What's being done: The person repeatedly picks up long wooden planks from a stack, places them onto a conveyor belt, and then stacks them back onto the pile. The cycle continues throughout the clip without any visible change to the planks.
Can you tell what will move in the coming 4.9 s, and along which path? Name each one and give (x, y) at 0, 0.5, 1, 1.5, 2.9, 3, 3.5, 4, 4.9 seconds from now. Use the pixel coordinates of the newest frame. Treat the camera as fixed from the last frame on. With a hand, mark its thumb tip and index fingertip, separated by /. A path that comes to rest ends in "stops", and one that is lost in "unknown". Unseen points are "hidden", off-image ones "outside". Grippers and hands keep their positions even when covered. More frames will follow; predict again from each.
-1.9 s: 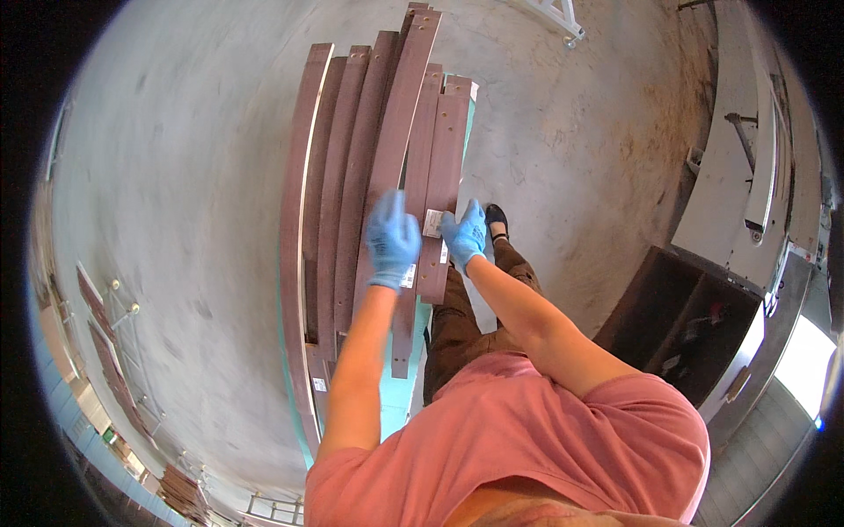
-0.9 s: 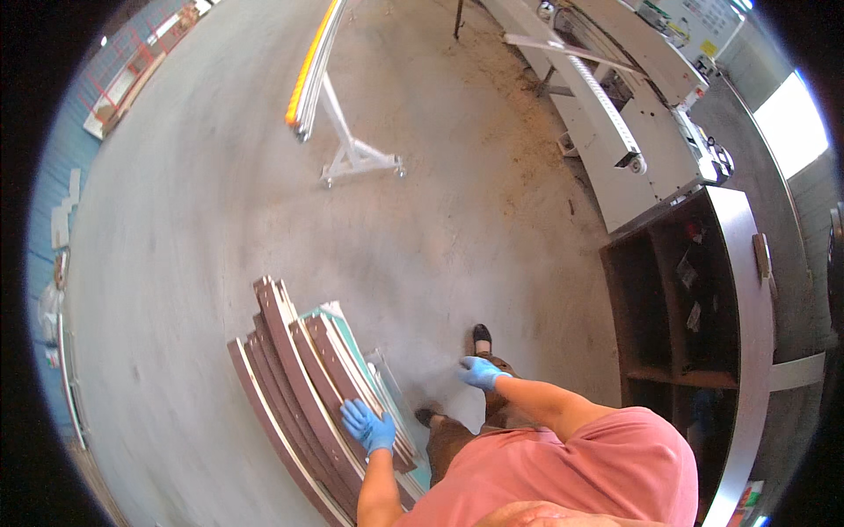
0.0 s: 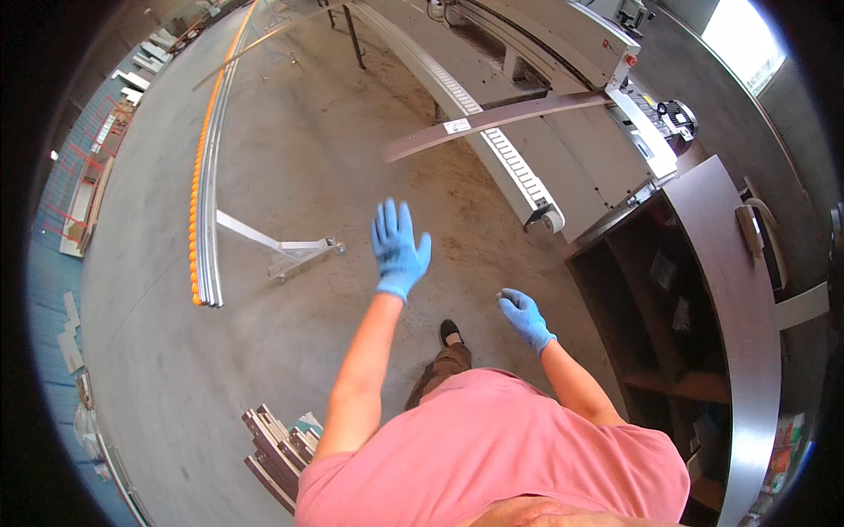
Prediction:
medium brown plank with white label: (498, 116) (507, 118) (474, 249) (388, 451) (329, 513) (325, 511) (326, 523) stops
left hand: (427, 239)/(402, 206) (453, 149)/(449, 133) (443, 297)/(424, 285) (421, 489)/(396, 489) outside outside (349, 519)/(332, 525) (331, 500)/(325, 509) (374, 483)/(362, 488)
right hand: (501, 302)/(502, 293) (556, 264)/(552, 254) (569, 182)/(556, 189) (409, 338)/(390, 333) (346, 510)/(352, 504) (355, 508)/(361, 502) (382, 464)/(388, 455) (431, 420)/(437, 415) (380, 256)/(376, 235)

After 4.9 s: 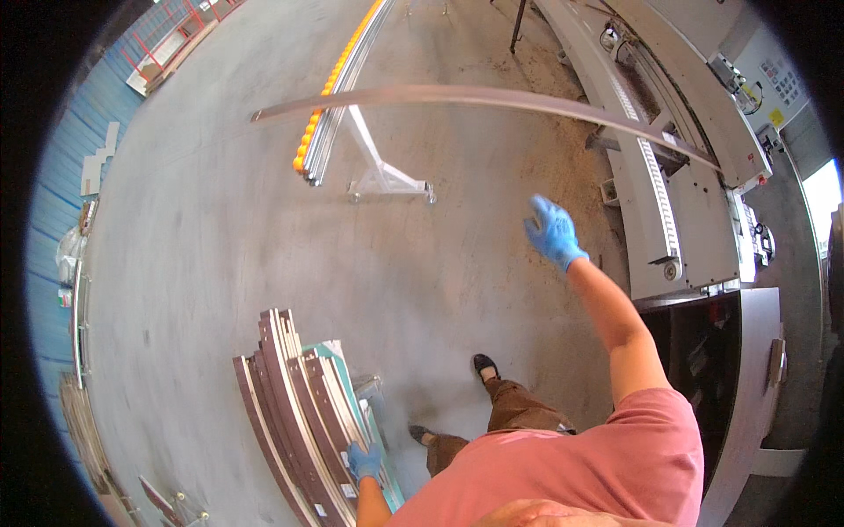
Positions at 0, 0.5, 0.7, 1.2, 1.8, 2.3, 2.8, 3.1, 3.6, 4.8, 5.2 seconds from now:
long brown plank with white label: (494, 97) (524, 130) (523, 140) (402, 387) outside (301, 512) (312, 513) (315, 517) (312, 483) (338, 449) (338, 449)
short brown plank with white label: hidden hidden hidden hidden hidden hidden hidden hidden (626, 224) (696, 188) (693, 194)
left hand: (373, 443)/(353, 441) (416, 414)/(397, 410) (423, 379)/(400, 366) (489, 352)/(474, 313) (365, 524)/(338, 519) (360, 523)/(342, 525) outside outside outside (473, 424)/(465, 425) (485, 423)/(472, 423)
right hand: (527, 223)/(532, 203) (562, 155)/(561, 132) (566, 166)/(566, 158) (515, 332)/(521, 314) (382, 471)/(351, 448) (328, 475)/(305, 467) (339, 487)/(319, 479) (340, 489)/(319, 479) (338, 488)/(320, 479) (675, 182)/(668, 178) (676, 195)/(673, 193)

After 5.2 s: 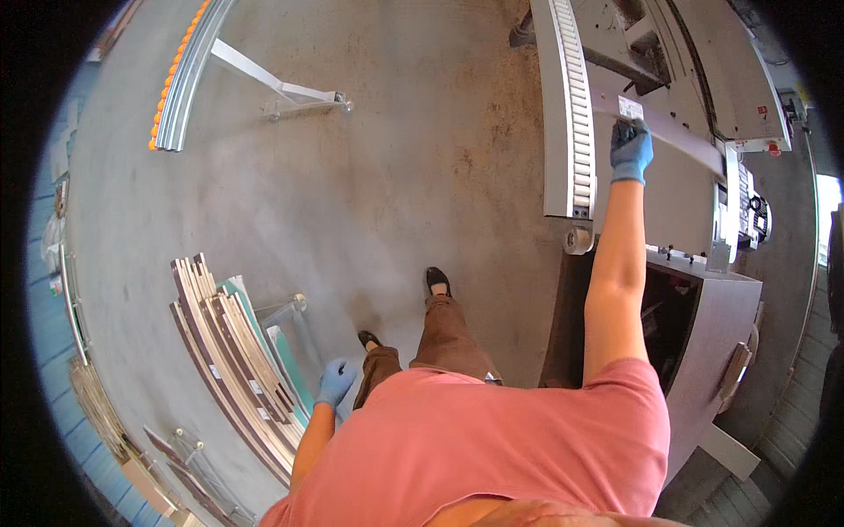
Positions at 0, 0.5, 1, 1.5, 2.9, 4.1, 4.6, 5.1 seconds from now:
short brown plank with white label: (655, 124) (660, 263) (344, 375) (224, 374) (240, 358) (239, 368) stops
medium brown plank with white label: hidden hidden hidden hidden (484, 5) (597, 90) (431, 207) (210, 416)
left hand: (354, 366)/(346, 362) (411, 294)/(399, 271) (384, 353)/(370, 323) (263, 371)/(247, 365) (268, 374)/(244, 371) (355, 322)/(327, 304) (362, 327)/(309, 292) (249, 413)/(234, 406)
right hand: (638, 119)/(634, 116) (646, 271)/(638, 256) (407, 354)/(404, 357) (274, 401)/(279, 392) (262, 356)/(279, 344) (631, 95)/(620, 91) (494, 182)/(479, 179) (255, 393)/(259, 384)

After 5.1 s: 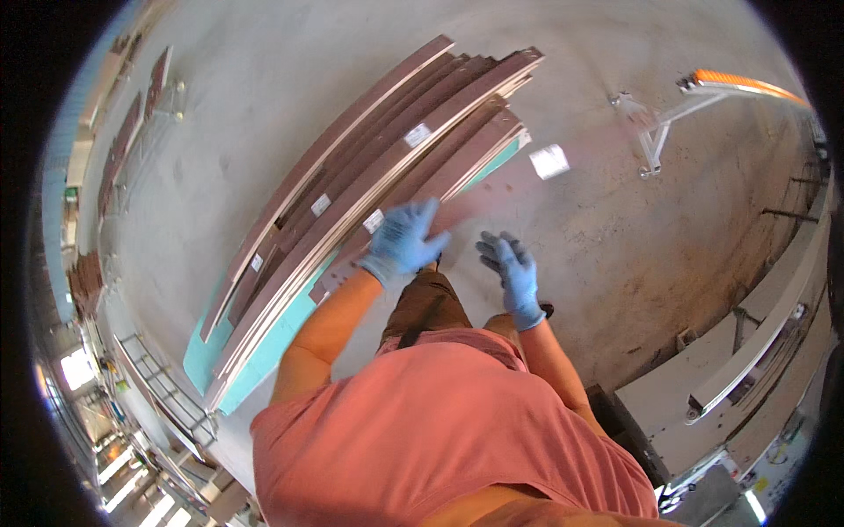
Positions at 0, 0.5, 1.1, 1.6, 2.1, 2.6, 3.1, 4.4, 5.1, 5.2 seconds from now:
medium brown plank with white label: (481, 198) (338, 134) (353, 143) (363, 136) (388, 117) stops
short brown plank with green marking: hidden hidden hidden hidden hidden (778, 385) (778, 385) (724, 414) (624, 218) (539, 172)
left hand: (447, 234)/(436, 202) (345, 164)/(331, 148) (338, 176)/(338, 163) (357, 154)/(357, 141) (369, 148)/(363, 135) (460, 203)/(452, 180) (531, 270)/(525, 258) (580, 339)/(570, 324) (576, 260)/(571, 220) (511, 217)/(498, 180)
right hand: (503, 244)/(497, 237) (425, 258)/(429, 257) (407, 258)/(412, 258) (414, 258)/(419, 258) (433, 254)/(438, 255) (587, 325)/(584, 321) (699, 411)/(701, 406) (725, 406)/(726, 399) (519, 271)/(531, 253) (465, 256)/(470, 238)

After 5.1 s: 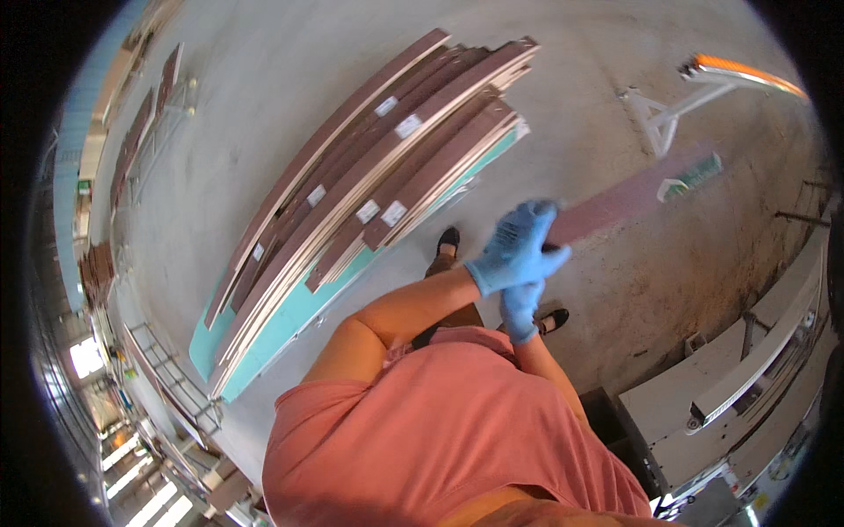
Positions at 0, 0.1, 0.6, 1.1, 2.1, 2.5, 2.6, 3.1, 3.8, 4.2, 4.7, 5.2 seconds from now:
short brown plank with green marking: (613, 204) (522, 157) (381, 91) (398, 89) stops
medium brown plank with white label: hidden hidden hidden hidden hidden (773, 369) (773, 369) (773, 369) (734, 386) (734, 377) (616, 246) (381, 135)
left hand: (562, 249)/(557, 206) (494, 204)/(481, 166) (374, 119)/(364, 97) (386, 114)/(377, 93) (372, 105)/(357, 91) (376, 110)/(360, 96) (386, 109)/(370, 94) (482, 209)/(471, 187) (582, 274)/(577, 246) (713, 368)/(745, 345) (571, 262)/(575, 229) (380, 163)/(368, 143)
right hand: (506, 262)/(520, 244) (450, 245)/(457, 228) (442, 256)/(448, 255) (426, 247)/(429, 245) (430, 238)/(436, 237) (457, 229)/(463, 232) (485, 232)/(489, 235) (725, 372)/(725, 378) (731, 409)/(732, 401) (736, 407)/(737, 394) (611, 251)/(607, 268) (423, 227)/(428, 224)

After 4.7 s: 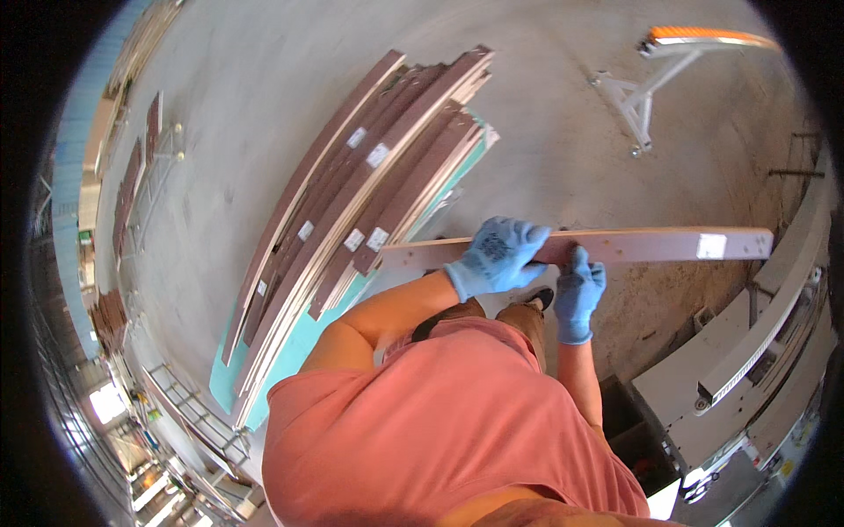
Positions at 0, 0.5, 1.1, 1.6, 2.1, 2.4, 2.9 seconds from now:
medium brown plank with white label: (580, 246) (352, 169) (359, 159) (360, 156) (374, 135) stops
left hand: (540, 267)/(539, 234) (356, 195)/(343, 177) (343, 199)/(332, 183) (339, 188)/(325, 181) (379, 182)/(362, 151) (377, 176)/(361, 147) (433, 228)/(416, 201)
right hand: (581, 249)/(578, 267) (400, 252)/(406, 246) (399, 254)/(405, 250) (413, 253)/(422, 249) (449, 270)/(458, 268) (481, 279)/(491, 276) (703, 387)/(702, 386)

